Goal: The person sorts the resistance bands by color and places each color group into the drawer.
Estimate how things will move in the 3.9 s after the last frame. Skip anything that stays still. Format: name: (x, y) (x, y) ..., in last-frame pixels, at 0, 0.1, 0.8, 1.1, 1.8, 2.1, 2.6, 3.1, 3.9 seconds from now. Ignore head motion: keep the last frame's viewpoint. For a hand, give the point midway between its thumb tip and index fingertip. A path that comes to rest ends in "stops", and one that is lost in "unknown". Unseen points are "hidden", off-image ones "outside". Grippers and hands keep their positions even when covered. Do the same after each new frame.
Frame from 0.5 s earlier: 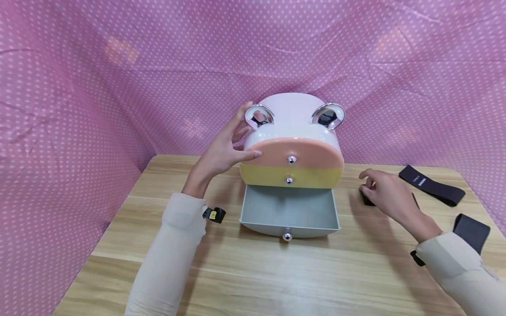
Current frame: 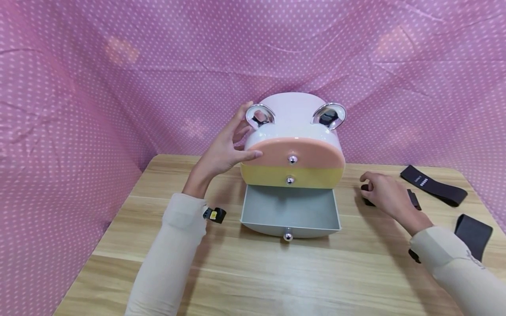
black resistance band: (391, 197) (390, 196) (392, 197) (394, 197) (381, 189) (374, 187) (366, 181) (286, 193) (253, 195)
right hand: (355, 186) (355, 187) (355, 189) (358, 188) (378, 177) (386, 170) (377, 164) (289, 178) (263, 182)

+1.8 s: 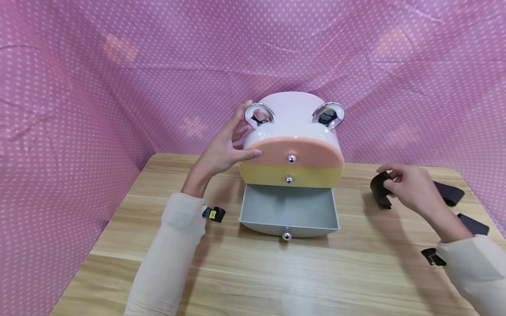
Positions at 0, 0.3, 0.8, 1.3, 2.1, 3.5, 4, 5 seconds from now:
black resistance band: (380, 189) (373, 186) (365, 181) (286, 193) (253, 194) (287, 210) stops
right hand: (377, 177) (385, 170) (376, 164) (289, 177) (262, 181) (304, 199) (313, 197) (399, 195)

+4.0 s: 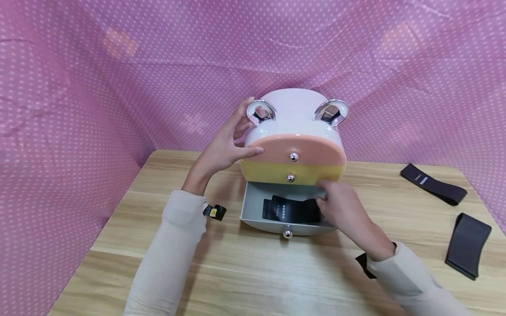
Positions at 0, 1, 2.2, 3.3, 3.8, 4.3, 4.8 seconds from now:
black resistance band: (467, 245) (467, 245) (470, 245) hidden hidden (439, 209) hidden
right hand: (314, 195) (402, 195) (466, 216) unknown

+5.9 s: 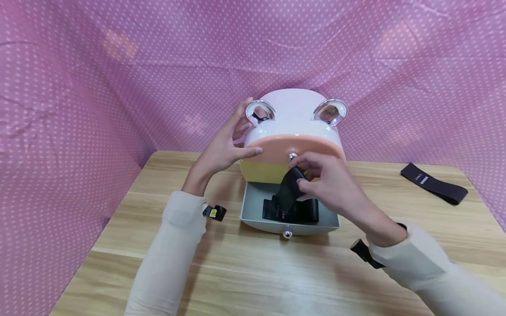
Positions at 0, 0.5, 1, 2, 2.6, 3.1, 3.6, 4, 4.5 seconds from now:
black resistance band: (289, 190) (268, 195) (266, 199) (285, 209) (288, 209) stops
right hand: (289, 175) (267, 178) (265, 185) (297, 199) (303, 201) (307, 202) (321, 196) (356, 186) (406, 181)

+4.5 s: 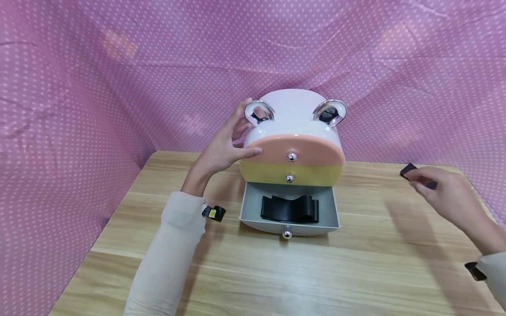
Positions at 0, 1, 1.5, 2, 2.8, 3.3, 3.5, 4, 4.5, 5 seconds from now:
black resistance band with white print: (419, 177) (419, 177) (428, 183) (432, 186) (434, 181) (434, 173) (433, 171) (425, 166) (406, 170) (370, 181)

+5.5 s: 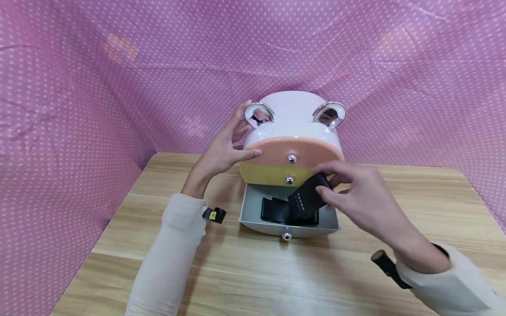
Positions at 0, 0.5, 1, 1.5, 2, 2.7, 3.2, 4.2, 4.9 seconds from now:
black resistance band with white print: (308, 197) (275, 198) (263, 197) (263, 199) (276, 205) (281, 209) (286, 209) stops
right hand: (312, 181) (273, 184) (256, 181) (257, 182) (279, 190) (291, 198) (301, 199) (286, 241) (278, 239)

